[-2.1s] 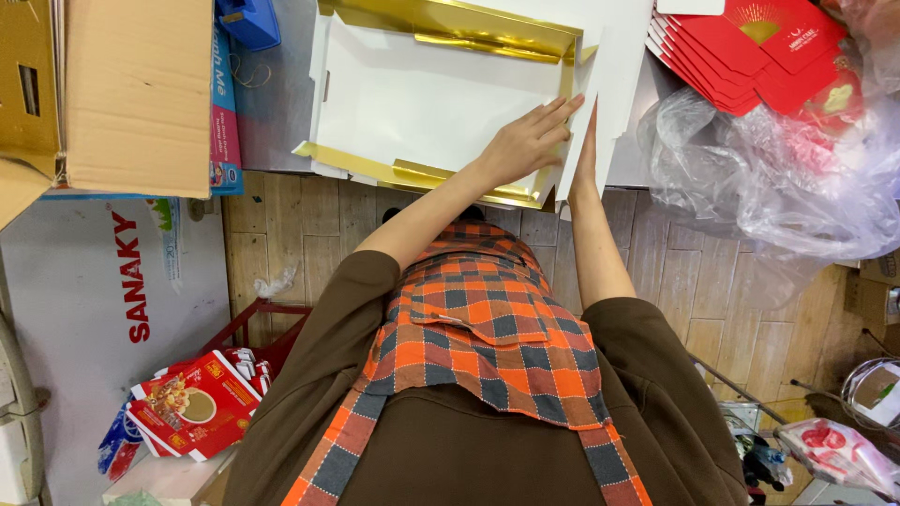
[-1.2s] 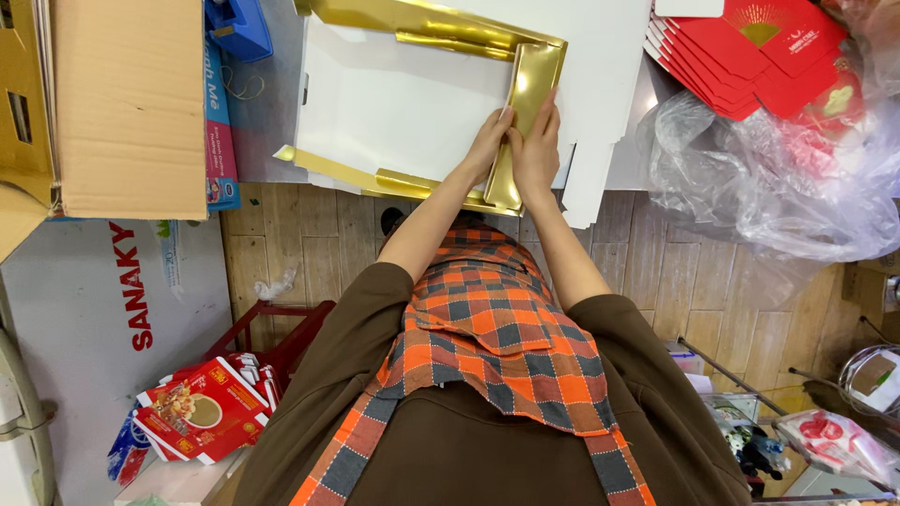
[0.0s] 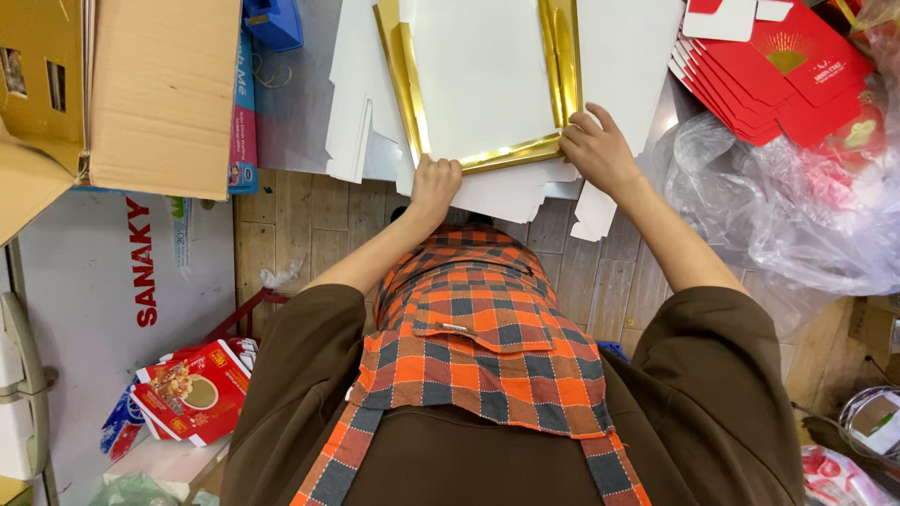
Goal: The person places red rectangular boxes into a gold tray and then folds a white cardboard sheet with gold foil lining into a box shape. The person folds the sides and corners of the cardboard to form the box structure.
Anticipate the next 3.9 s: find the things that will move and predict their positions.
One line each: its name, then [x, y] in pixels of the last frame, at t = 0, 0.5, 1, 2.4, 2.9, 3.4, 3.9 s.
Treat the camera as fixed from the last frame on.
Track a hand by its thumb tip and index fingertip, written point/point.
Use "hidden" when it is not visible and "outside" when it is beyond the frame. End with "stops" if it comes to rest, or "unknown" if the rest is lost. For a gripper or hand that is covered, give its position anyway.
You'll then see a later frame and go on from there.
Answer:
gold and white cardboard box tray: [481, 63] [478, 66] [476, 71] [481, 135] stops
left hand: [444, 174]/[447, 175] [428, 179]/[433, 173] [427, 174]/[428, 158] [394, 42]/[390, 41] [409, 33]/[410, 31] [401, 34]/[401, 20] [405, 36]/[407, 22]
right hand: [568, 149]/[568, 143] [560, 153]/[558, 149] [554, 160]/[552, 159] [549, 44]/outside [543, 44]/outside [543, 15]/[541, 19] [539, 17]/[535, 16]

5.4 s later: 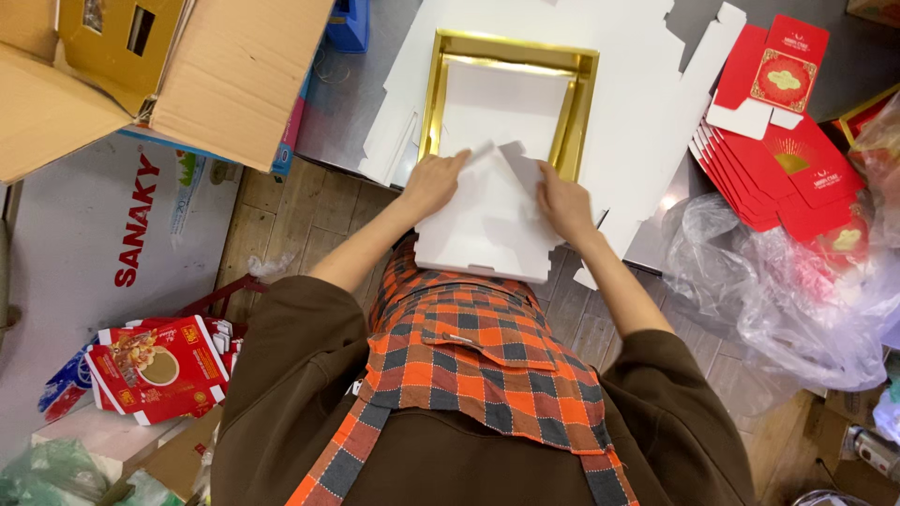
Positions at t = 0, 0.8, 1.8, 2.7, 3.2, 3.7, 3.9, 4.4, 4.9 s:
gold and white cardboard box tray: [503, 126] [511, 119] [513, 118] [511, 118] [514, 114] [518, 100] [529, 107] [543, 127] [525, 110]
left hand: [449, 174]/[463, 153] [472, 176]/[507, 152] [481, 184]/[504, 178] [417, 197]/[416, 195] [428, 162]/[433, 161] [429, 154]/[424, 129] [458, 174]/[448, 129] [535, 201]/[541, 169] [519, 198]/[533, 172]
right hand: [540, 186]/[540, 166] [519, 177]/[525, 178] [516, 186]/[519, 177] [497, 189]/[503, 186] [606, 182]/[609, 166] [563, 188]/[578, 175] [595, 166]/[629, 150] [590, 163]/[634, 159] [562, 201]/[611, 161]

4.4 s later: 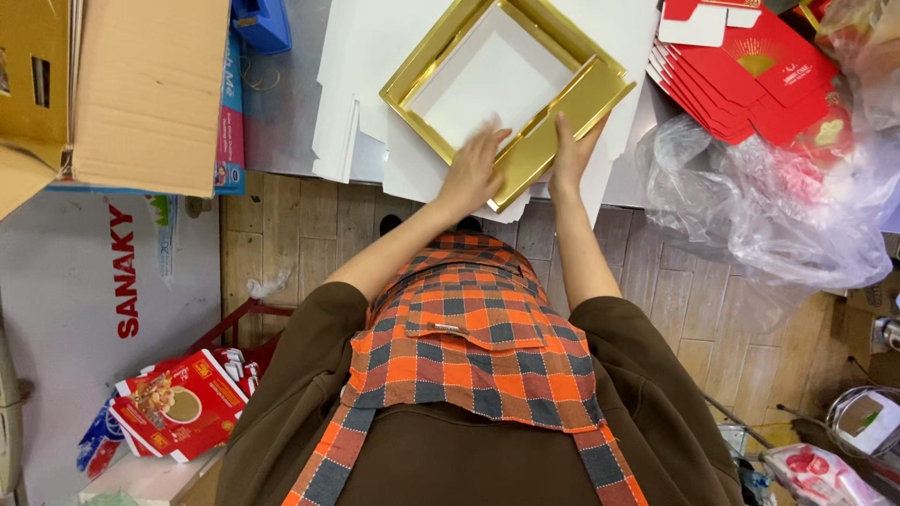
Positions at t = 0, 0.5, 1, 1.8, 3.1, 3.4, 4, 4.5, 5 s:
gold and white cardboard box tray: [501, 87] [479, 72] [470, 71] [483, 72] [486, 74] [486, 77] [488, 80] [468, 79] [469, 77]
left hand: [505, 169]/[505, 133] [492, 167]/[501, 138] [486, 172]/[489, 142] [460, 164]/[451, 147] [416, 155]/[417, 150] [419, 155]/[420, 154] [418, 157]/[422, 153] [477, 189]/[469, 150] [518, 158]/[542, 142]
right hand: [559, 116]/[607, 103] [536, 163]/[578, 110] [548, 110]/[549, 103] [536, 144]/[537, 142] [546, 147]/[544, 146] [544, 146]/[544, 147] [542, 153]/[539, 152] [560, 129]/[557, 116] [556, 134]/[554, 122]

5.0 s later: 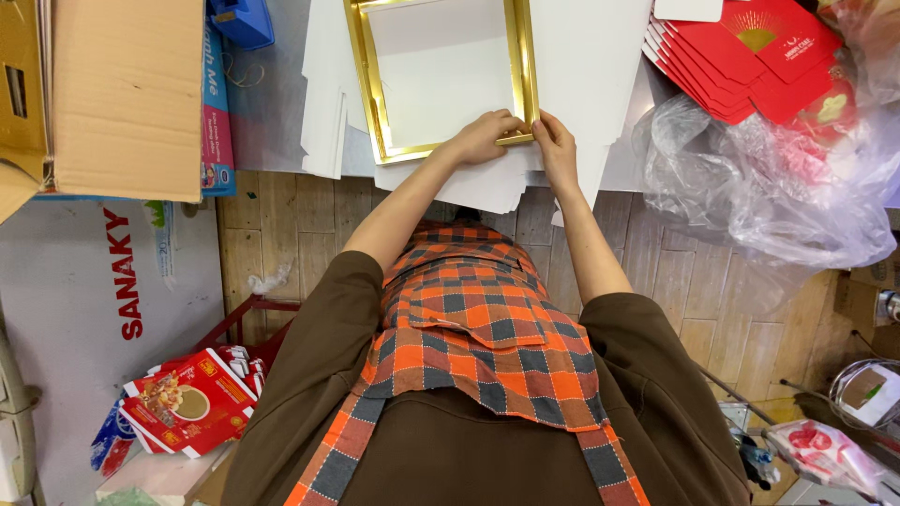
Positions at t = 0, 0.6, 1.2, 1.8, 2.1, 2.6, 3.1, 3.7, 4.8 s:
gold and white cardboard box tray: [443, 70] [438, 68] [442, 69] [442, 71] [436, 74] [473, 125] [484, 146] [488, 138] [490, 123]
left hand: [500, 150]/[523, 131] [527, 148]/[512, 137] [524, 131]/[524, 125] [509, 153]/[531, 133] [523, 146]/[529, 135] [489, 84]/[514, 50] [460, 81]/[479, 49] [520, 53]/[529, 33] [525, 51]/[523, 41]
right hand: [536, 123]/[534, 110] [534, 122]/[529, 123] [567, 120]/[536, 113] [539, 130]/[533, 119] [541, 126]/[543, 112] [560, 78]/[582, 50] [544, 55]/[539, 61] [538, 64]/[538, 44] [538, 63]/[536, 46]

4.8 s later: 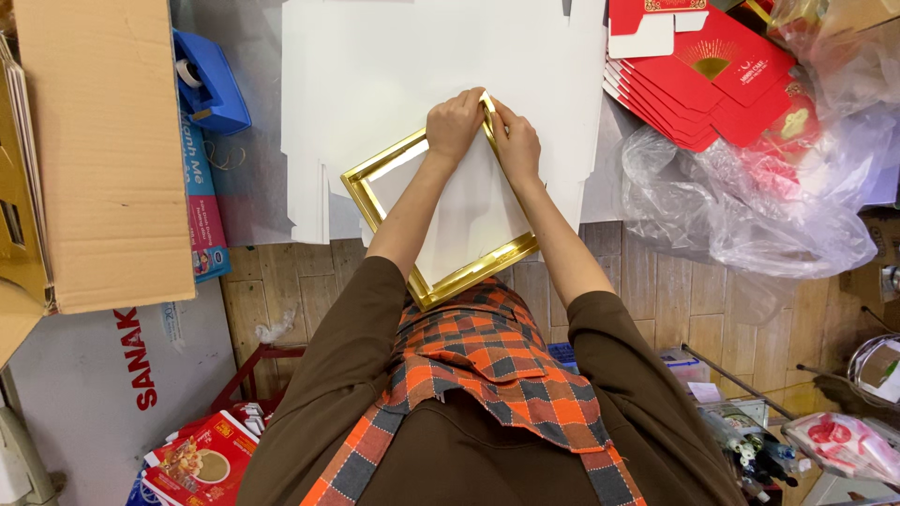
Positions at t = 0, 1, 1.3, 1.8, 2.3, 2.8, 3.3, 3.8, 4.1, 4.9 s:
gold and white cardboard box tray: [447, 200] [427, 189] [412, 187] [413, 244] stops
gold cardboard insert with four windows: [11, 197] [11, 197] [11, 197] [11, 197] outside outside [376, 277] [463, 259] [454, 257] [440, 239]
left hand: [481, 101]/[478, 93] [367, 106]/[372, 96] [366, 108]/[368, 95] [143, 106]/[104, 79] [70, 131]/[52, 108] [74, 205]/[18, 173] [472, 219]/[457, 141] [551, 212]/[548, 162] [515, 180]/[487, 156] [413, 175]/[403, 149]
right hand: [494, 114]/[490, 97] [520, 71]/[519, 61] [520, 72]/[520, 75] [479, 111]/[482, 96] [336, 174]/[327, 166] [332, 240]/[319, 177] [510, 197]/[496, 157] [567, 184]/[564, 163] [575, 167]/[570, 154] [548, 142]/[541, 137]

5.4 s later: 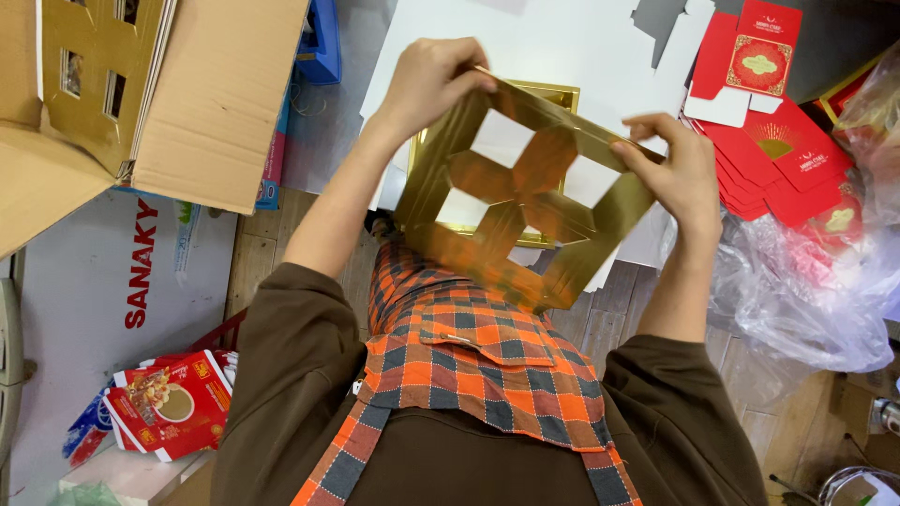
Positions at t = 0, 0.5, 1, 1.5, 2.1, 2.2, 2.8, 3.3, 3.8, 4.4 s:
gold cardboard insert with four windows: [516, 194] [492, 182] [476, 209] [473, 212] [488, 179] [491, 185] [491, 111] [469, 195] [459, 215] [479, 220]
left hand: [499, 83]/[484, 72] [572, 112]/[590, 39] [557, 142]/[539, 122] [516, 136]/[520, 84] [498, 139]/[466, 113] [486, 143]/[469, 105] [488, 60]/outside [537, 136]/[532, 81] [541, 147]/[513, 124] [513, 145]/[481, 131]
right hand: [618, 145]/[626, 122] [593, 131]/[591, 95] [588, 130]/[596, 108] [548, 130]/[558, 101] [582, 114]/[590, 106] [588, 116]/[594, 111] [560, 110]/[563, 118] [571, 123]/[590, 79] [551, 136]/[557, 117] [557, 138]/[573, 123]

